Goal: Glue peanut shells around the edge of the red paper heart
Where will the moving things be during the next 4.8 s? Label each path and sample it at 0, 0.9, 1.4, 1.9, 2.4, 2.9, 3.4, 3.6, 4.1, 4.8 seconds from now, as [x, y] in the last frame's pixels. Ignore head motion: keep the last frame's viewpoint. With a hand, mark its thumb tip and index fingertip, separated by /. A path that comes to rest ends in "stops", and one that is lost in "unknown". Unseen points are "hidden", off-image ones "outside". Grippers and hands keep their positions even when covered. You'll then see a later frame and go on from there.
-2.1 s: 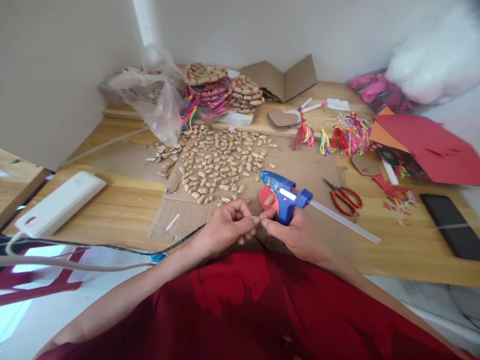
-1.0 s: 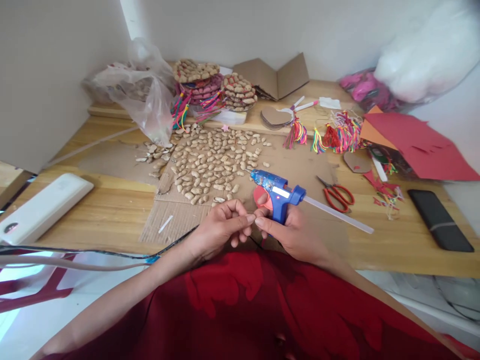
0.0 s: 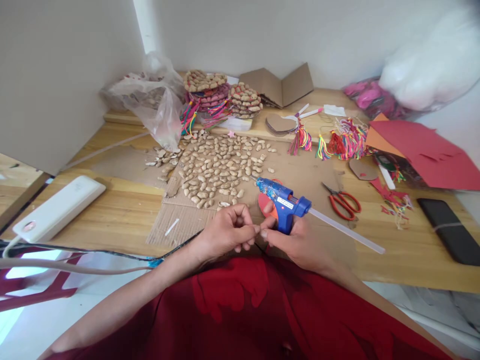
blue hot glue gun: [283, 200] [288, 201] [291, 199] [290, 198] [289, 198] [288, 198] [290, 198] [293, 196] [294, 194] [316, 193]
left hand: [270, 229]/[249, 229] [273, 232]/[252, 228] [274, 239]/[254, 230] [268, 220]/[249, 225] [269, 224]/[251, 226] [271, 227]/[252, 226] [272, 232]/[252, 229] [261, 216]/[250, 220] [247, 215]/[243, 218] [190, 191]/[188, 192]
right hand: [259, 229]/[266, 215] [269, 226]/[272, 222] [269, 226]/[272, 214] [262, 223]/[268, 211] [264, 221]/[273, 216] [264, 222]/[271, 216] [266, 221]/[272, 220] [264, 220]/[273, 216] [266, 217]/[272, 208] [291, 212]/[296, 203]

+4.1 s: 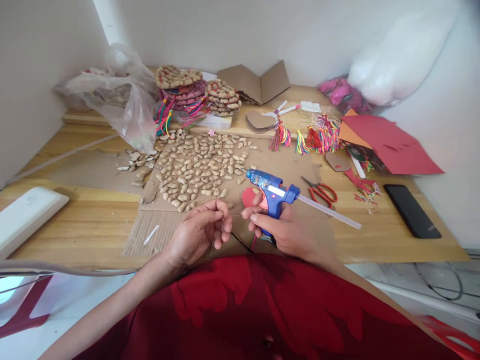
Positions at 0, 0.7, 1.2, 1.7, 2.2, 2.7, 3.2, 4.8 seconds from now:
blue hot glue gun: [274, 190] [294, 187] [294, 187] [306, 179] stops
left hand: [229, 214]/[225, 218] [166, 195]/[164, 197] [178, 204]/[173, 197] [198, 192]/[192, 183] [207, 192]/[210, 196] [179, 183]/[191, 181] [161, 193]/[170, 192] [151, 198]/[163, 196]
right hand: [248, 215]/[254, 205] [272, 208]/[277, 198] [271, 205]/[275, 200] [286, 193]/[290, 190] [289, 192]/[291, 187] [289, 193]/[291, 187] [285, 196]/[290, 187] [286, 199]/[292, 192]

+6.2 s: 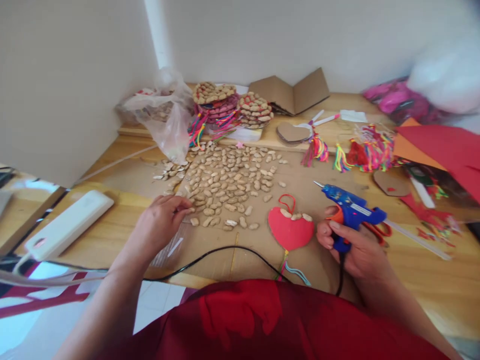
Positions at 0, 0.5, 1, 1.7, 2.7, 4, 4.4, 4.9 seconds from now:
left hand: [189, 208]/[190, 208] [189, 208]/[188, 209] [191, 206]/[190, 206] [241, 193]/[240, 196] [254, 192]/[255, 191] [272, 207]/[272, 208] stops

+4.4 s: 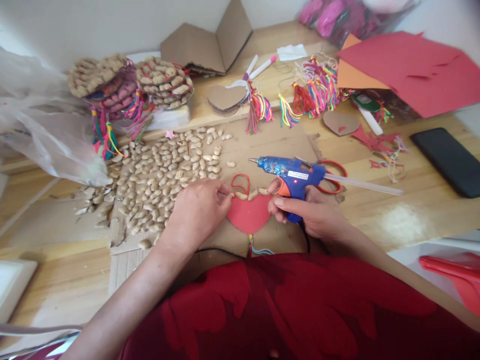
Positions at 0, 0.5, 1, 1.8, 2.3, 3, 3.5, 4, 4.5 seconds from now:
blue hot glue gun: [293, 175] [293, 175] [293, 174] [294, 174] [283, 183] [272, 196] stops
right hand: [273, 198]/[272, 191] [273, 197]/[271, 191] [273, 198]/[272, 191] [272, 198]/[271, 190] [265, 206]/[263, 198] [261, 215]/[252, 212] [259, 211]/[258, 217] [258, 211]/[255, 215] [258, 211]/[255, 220]

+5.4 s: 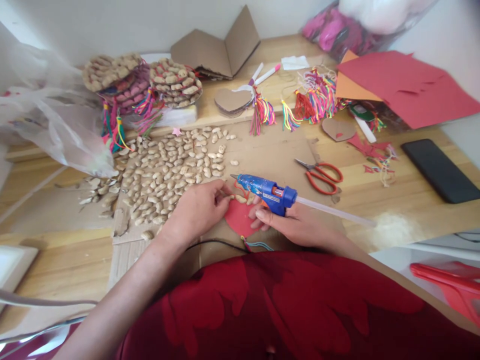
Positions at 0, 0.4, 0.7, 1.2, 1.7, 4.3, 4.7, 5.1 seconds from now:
blue hot glue gun: [269, 192] [268, 193] [267, 194] [268, 193] [267, 194] [278, 202] [275, 208] [273, 214]
left hand: [225, 200]/[230, 197] [224, 198]/[231, 198] [224, 197]/[231, 199] [226, 199]/[228, 190] [224, 203]/[226, 203] [224, 194]/[220, 193] [229, 196]/[226, 194] [228, 195]/[226, 195]
right hand: [253, 213]/[251, 213] [254, 212]/[250, 216] [254, 211]/[250, 219] [254, 213]/[250, 216] [252, 214]/[250, 216] [262, 216]/[258, 221] [259, 226]/[262, 236] [257, 232]/[257, 227]

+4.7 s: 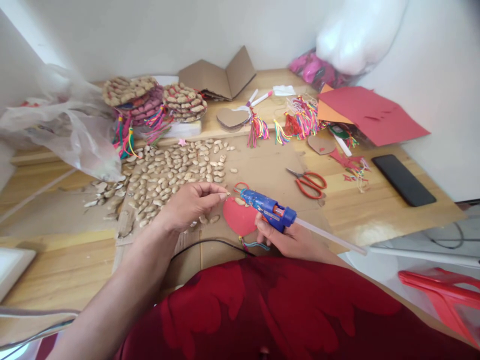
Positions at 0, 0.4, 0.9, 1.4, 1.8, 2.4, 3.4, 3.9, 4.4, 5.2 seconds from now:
right hand: [257, 224]/[259, 235] [255, 227]/[255, 225] [255, 227]/[255, 227] [254, 230]/[256, 233] [253, 231]/[256, 236] [253, 232]/[256, 234] [252, 231]/[258, 238] stops

